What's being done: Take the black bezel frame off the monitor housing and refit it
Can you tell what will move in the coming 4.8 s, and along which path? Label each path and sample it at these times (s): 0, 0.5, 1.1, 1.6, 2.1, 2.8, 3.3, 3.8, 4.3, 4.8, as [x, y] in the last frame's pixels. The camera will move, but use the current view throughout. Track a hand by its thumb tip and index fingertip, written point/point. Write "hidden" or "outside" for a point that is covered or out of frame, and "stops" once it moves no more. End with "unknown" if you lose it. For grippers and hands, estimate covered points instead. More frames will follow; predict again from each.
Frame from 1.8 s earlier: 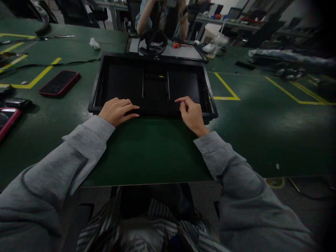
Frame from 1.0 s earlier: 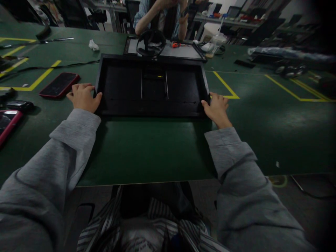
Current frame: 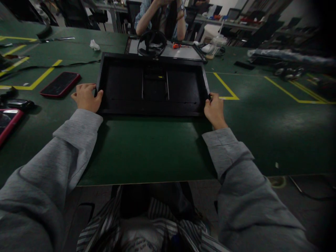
left hand: [104, 91]/[98, 86] [103, 91]/[97, 87] [116, 88]/[112, 80] [151, 122]/[159, 114] [128, 102]/[134, 93] [100, 94]/[97, 89] [100, 96]/[96, 91] [100, 94]/[96, 91] [101, 94]/[95, 91] [101, 95]/[95, 89]
right hand: [206, 97]/[208, 92] [206, 99]/[209, 92] [203, 91]/[206, 82] [160, 116]/[154, 103] [181, 100]/[183, 87] [207, 100]/[210, 90] [205, 102]/[210, 93] stops

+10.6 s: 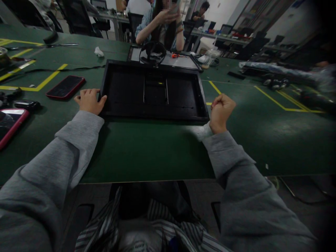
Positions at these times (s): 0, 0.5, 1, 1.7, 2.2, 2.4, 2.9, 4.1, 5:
left hand: [109, 96]/[105, 88] [107, 96]/[103, 90] [106, 96]/[100, 91] [105, 95]/[102, 90] [105, 97]/[101, 93] [105, 97]/[100, 92] [107, 97]/[104, 89] [104, 96]/[101, 91] [104, 99]/[99, 95]

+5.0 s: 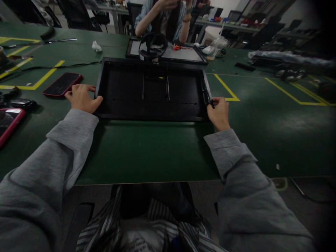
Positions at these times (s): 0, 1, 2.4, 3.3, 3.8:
black rectangular bezel frame: [153, 89] [154, 96] [155, 96] [154, 100] [154, 100]

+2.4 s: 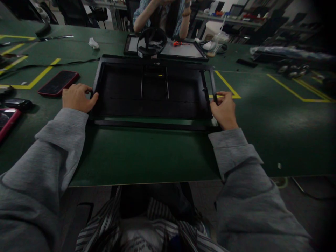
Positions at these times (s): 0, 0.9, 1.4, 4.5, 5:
black rectangular bezel frame: [154, 94] [152, 98] [152, 98] [150, 98] [149, 99]
right hand: [213, 103]/[216, 95] [211, 101]/[215, 97] [209, 99]/[215, 96] stops

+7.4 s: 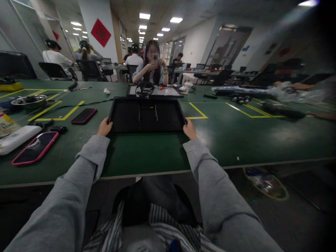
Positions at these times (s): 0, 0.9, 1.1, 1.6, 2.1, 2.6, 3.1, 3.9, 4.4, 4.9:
black rectangular bezel frame: [147, 114] [147, 121] [148, 116] [145, 121] [166, 121] [205, 119] [218, 116] [219, 114] [220, 111] [216, 116]
black monitor housing: [148, 114] [148, 114] [148, 114] [148, 114] [166, 120] [203, 119] [216, 116] stops
left hand: [113, 123]/[112, 117] [106, 129]/[106, 125] [105, 124]/[103, 119] [106, 128]/[105, 125] [132, 126]/[130, 125] [128, 124]/[129, 121] [120, 128]/[121, 125] [123, 131]/[125, 128] stops
right hand: [183, 126]/[184, 118] [189, 130]/[188, 123] [194, 127]/[194, 119] [190, 130]/[189, 123] [192, 128]/[195, 123] [178, 127]/[178, 122] [197, 125]/[199, 125] [198, 121]/[201, 123] [200, 120]/[203, 122] [207, 124]/[205, 118]

